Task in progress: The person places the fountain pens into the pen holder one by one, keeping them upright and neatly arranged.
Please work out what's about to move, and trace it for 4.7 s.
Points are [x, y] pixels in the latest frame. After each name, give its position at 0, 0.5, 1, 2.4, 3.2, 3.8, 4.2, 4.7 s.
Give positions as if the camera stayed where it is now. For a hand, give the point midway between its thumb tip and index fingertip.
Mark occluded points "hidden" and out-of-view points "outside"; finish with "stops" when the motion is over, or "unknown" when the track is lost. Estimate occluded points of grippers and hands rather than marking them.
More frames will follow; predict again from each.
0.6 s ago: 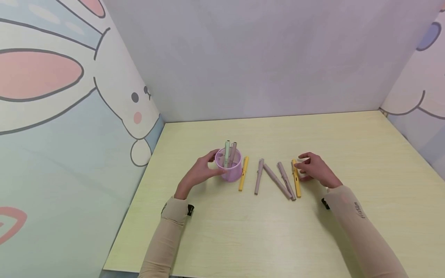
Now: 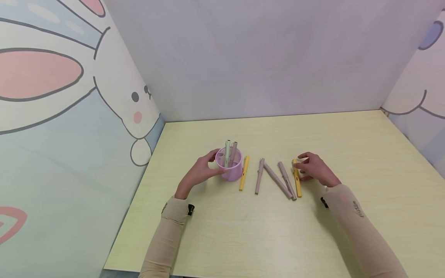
yellow fountain pen: [297, 178] [297, 179] [297, 178] [296, 178] [300, 174] [296, 163] [293, 161] [287, 157]
right hand: [298, 162] [297, 163] [296, 165] [297, 166] [302, 159] [301, 150] [298, 146] [293, 142]

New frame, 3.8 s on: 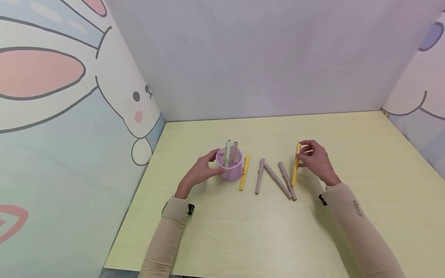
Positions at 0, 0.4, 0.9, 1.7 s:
yellow fountain pen: [296, 164] [293, 161] [287, 157] [275, 153]
right hand: [301, 150] [299, 146] [294, 142] [281, 138]

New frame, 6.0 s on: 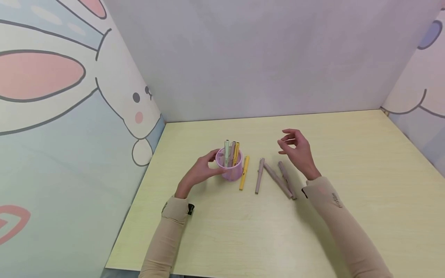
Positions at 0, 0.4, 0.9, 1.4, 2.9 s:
right hand: [282, 137] [293, 139] [296, 146] [294, 155] [286, 162]

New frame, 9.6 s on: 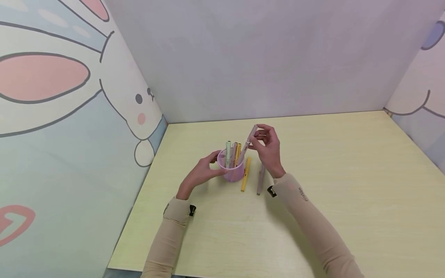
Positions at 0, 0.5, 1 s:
grayish-mauve fountain pen: [247, 145] [239, 154] [240, 155]
right hand: [255, 131] [252, 136] [266, 135]

